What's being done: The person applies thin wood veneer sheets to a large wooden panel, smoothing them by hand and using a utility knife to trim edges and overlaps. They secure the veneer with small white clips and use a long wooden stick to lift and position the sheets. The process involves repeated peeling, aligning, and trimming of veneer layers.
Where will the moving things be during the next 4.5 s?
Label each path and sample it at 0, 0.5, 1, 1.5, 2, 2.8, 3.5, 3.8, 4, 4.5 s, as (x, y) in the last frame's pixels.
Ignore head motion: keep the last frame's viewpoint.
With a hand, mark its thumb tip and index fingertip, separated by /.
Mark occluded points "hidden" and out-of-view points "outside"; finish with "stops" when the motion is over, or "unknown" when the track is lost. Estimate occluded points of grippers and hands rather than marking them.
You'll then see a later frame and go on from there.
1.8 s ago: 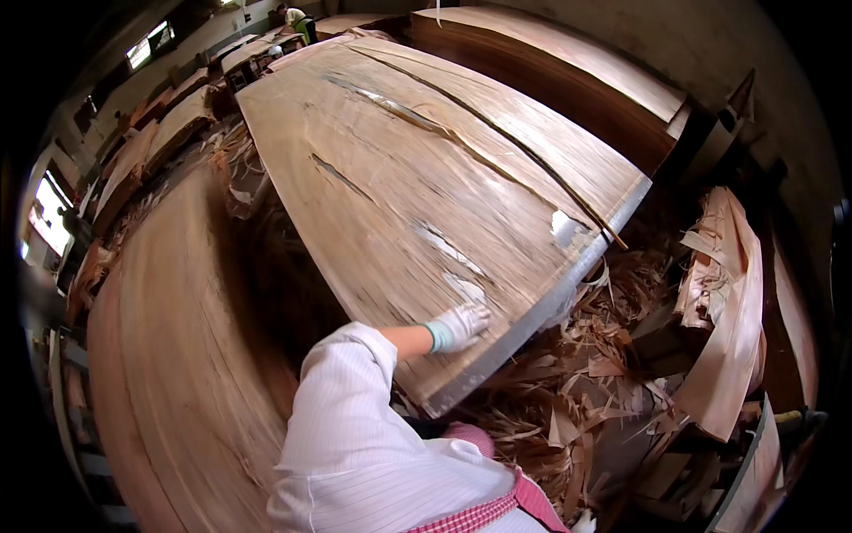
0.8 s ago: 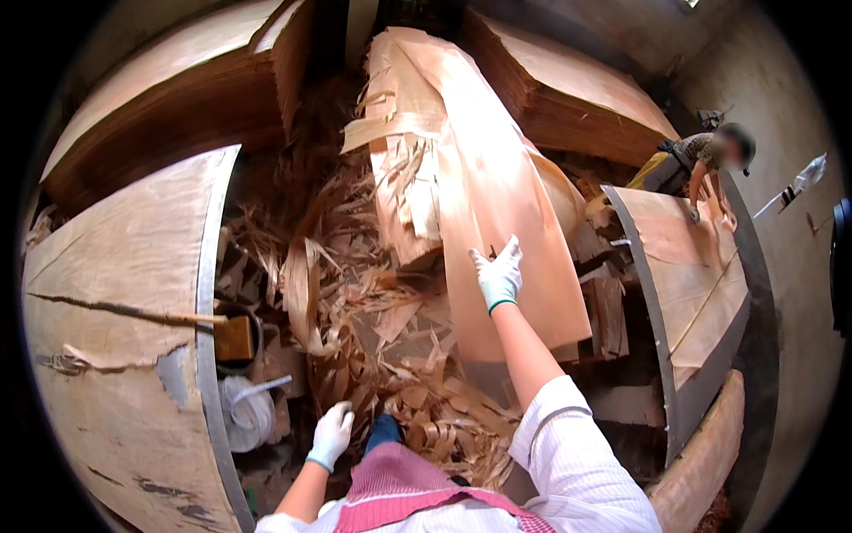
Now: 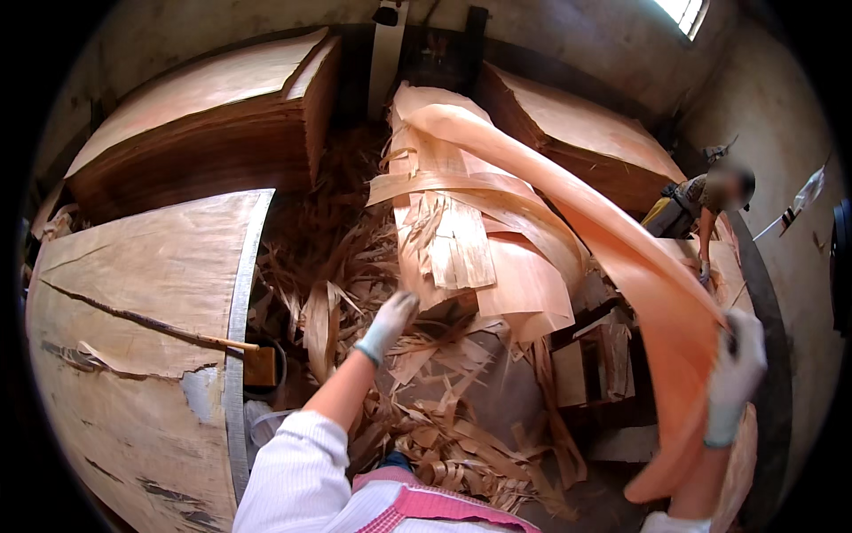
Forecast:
large pinkish veneer sheet: (626, 253) (592, 366) hidden hidden (157, 358) (173, 518) outside stops
dark utility knife: (731, 340) (744, 424) hidden hidden outside outside (311, 524) (305, 514) (301, 507) (295, 519)
left hand: (414, 302)/(417, 298) (461, 222)/(484, 214) (327, 379)/(316, 358) outside unknown

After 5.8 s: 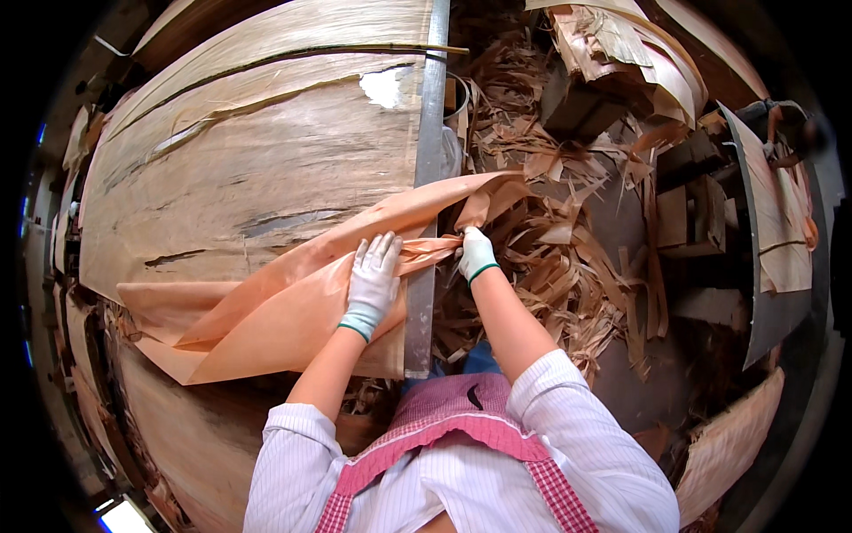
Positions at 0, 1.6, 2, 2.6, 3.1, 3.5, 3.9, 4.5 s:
large pinkish veneer sheet: (293, 304) (421, 209) (321, 286) (321, 286) (321, 286) (321, 286) (321, 286) (294, 318)
narrow torn veneer strip: (490, 203) (772, 282) (788, 159) (691, 29) (656, 52) (671, 74) stops
dark utility knife: hidden (824, 339) hidden outside (671, 27) hidden hidden hidden
left hand: (393, 278)/(398, 238) (438, 214)/(437, 187) (585, 116)/(591, 94) (577, 111)/(565, 98) (601, 155)/(587, 151) (603, 143)/(588, 140) (606, 274)/(587, 273) (527, 440)/(515, 437)
right hand: (462, 224)/(459, 230) (824, 328)/(818, 320) unknown

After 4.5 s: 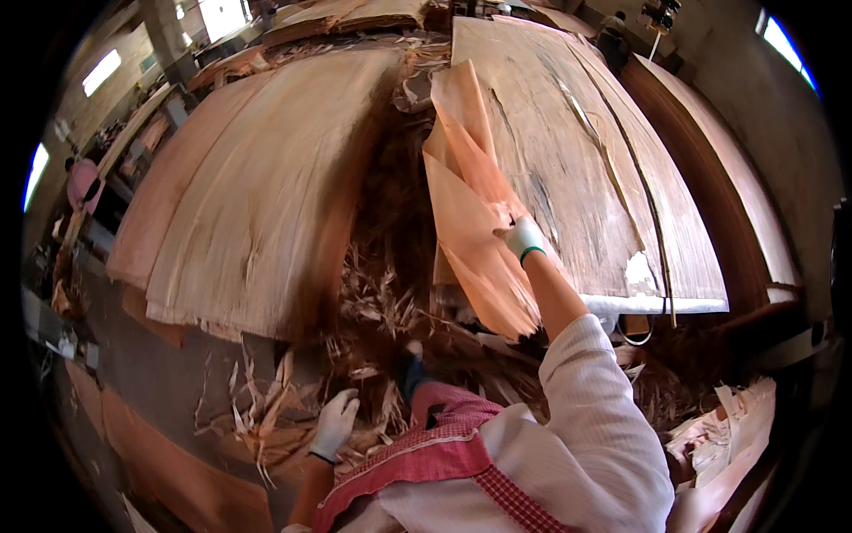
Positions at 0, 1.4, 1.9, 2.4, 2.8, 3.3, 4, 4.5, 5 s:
large pinkish veneer sheet: (477, 207) (467, 171) (536, 25) (506, 20) (490, 18) (505, 42) (510, 120) stops
dark utility knife: hidden (537, 257) (520, 212) (496, 158) (465, 128) (595, 146) (455, 167) (435, 186) (417, 203)
left hand: (359, 399)/(358, 390) (447, 163)/(455, 166) outside/(532, 3) unknown
right hand: (505, 231)/(521, 226) (532, 260)/(543, 257) (627, 243)/(662, 263) (483, 148)/(516, 145) (460, 128)/(472, 122) (585, 149)/(582, 151) (452, 163)/(448, 168) (446, 241)/(438, 237) (441, 245)/(439, 249)

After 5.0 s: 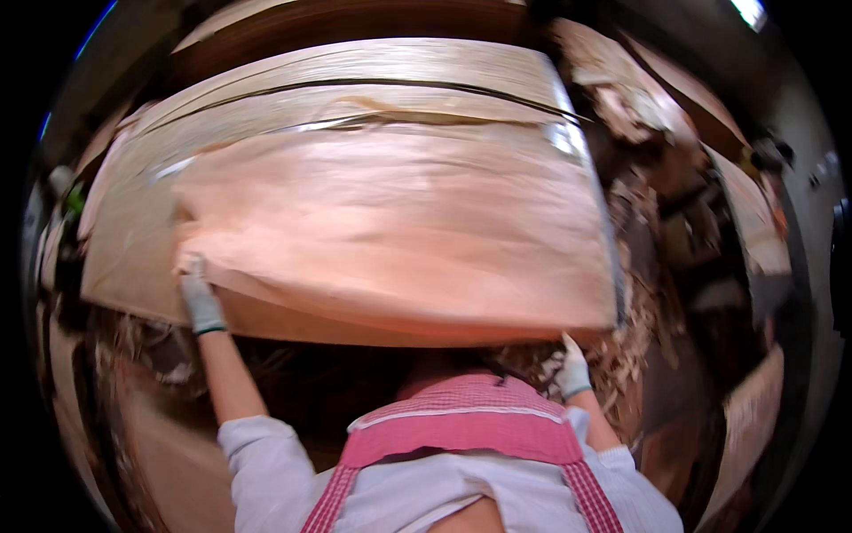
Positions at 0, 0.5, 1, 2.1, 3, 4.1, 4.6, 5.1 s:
large pinkish veneer sheet: (399, 233) (439, 231) (400, 258) (371, 260) (433, 250) (387, 250) (355, 258) (284, 302)
dark utility knife: (555, 369) (549, 385) hidden hidden hidden (552, 320) (547, 370) (589, 340)
left hand: (204, 252)/(203, 245) (183, 188)/(170, 182) (241, 319)/(234, 307) (209, 326)/(205, 320) (207, 310)/(212, 309) (219, 345)/(216, 341) (186, 305)/(176, 293) (147, 369)/(131, 353)
right hand: (566, 338)/(563, 340) (582, 341)/(568, 346) (619, 344)/(618, 343) (606, 323)/(606, 320) (595, 345)/(601, 344) (545, 314)/(544, 311) (560, 347)/(549, 359) (605, 359)/(595, 360)

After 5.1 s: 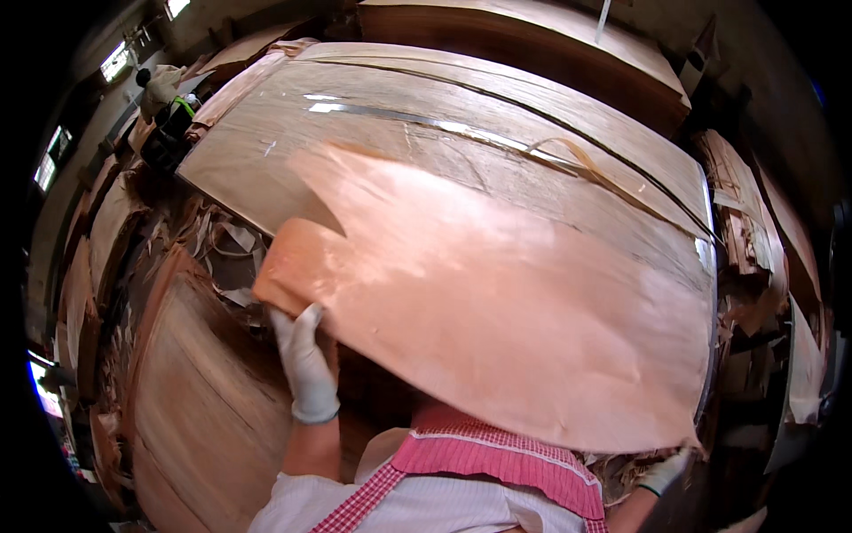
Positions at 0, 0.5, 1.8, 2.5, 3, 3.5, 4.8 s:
large pinkish veneer sheet: (513, 306) (513, 243) (505, 289) (507, 304) (530, 315) (510, 304) (553, 343)
dark utility knife: (692, 417) (767, 374) (641, 398) hidden hidden hidden hidden
left hand: (313, 310)/(280, 277) (293, 79)/(262, 66) (376, 320)/(378, 318) (362, 333)/(359, 327) (369, 323)/(368, 322) (416, 251)/(401, 238) (526, 187)/(523, 183)
right hand: (689, 437)/(681, 437) (798, 339)/(794, 325) (654, 360)/(651, 362) (632, 437)/(629, 443) (638, 440)/(637, 443) (642, 441)/(640, 442) (628, 454)/(626, 458)

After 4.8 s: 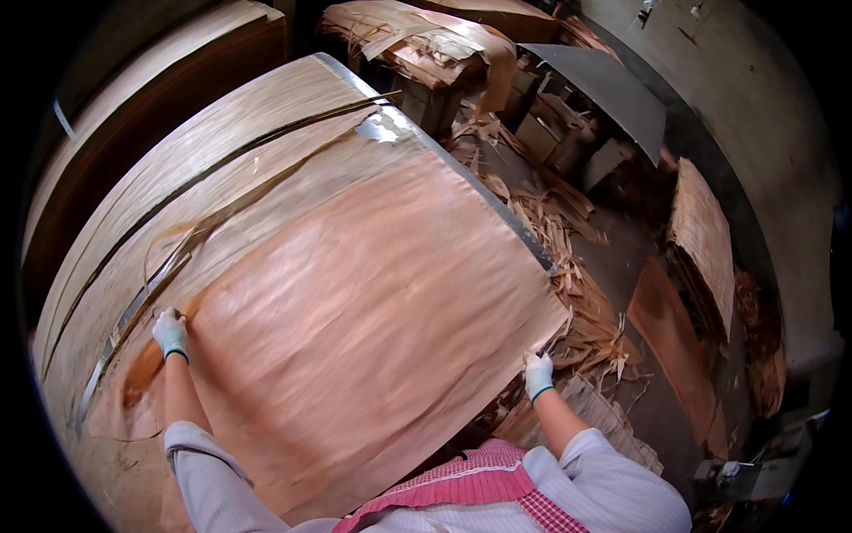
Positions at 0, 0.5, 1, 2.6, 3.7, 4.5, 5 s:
large pinkish veneer sheet: (366, 333) (320, 357) (324, 360) (324, 360) (324, 360) (291, 344) (299, 361)
dark utility knife: hidden hidden (319, 332) (257, 441) hidden (207, 298) (125, 403)
left hand: (180, 318)/(176, 317) (212, 319)/(199, 315) (251, 357)/(229, 349) (193, 417)/(181, 400) (359, 353)/(348, 331) (132, 416)/(124, 414) (127, 412)/(127, 416)
right hand: (525, 349)/(528, 352) (559, 331)/(552, 331) (330, 340)/(326, 336) (263, 444)/(270, 438) (530, 227)/(530, 221) (213, 306)/(213, 295) (128, 404)/(132, 395)

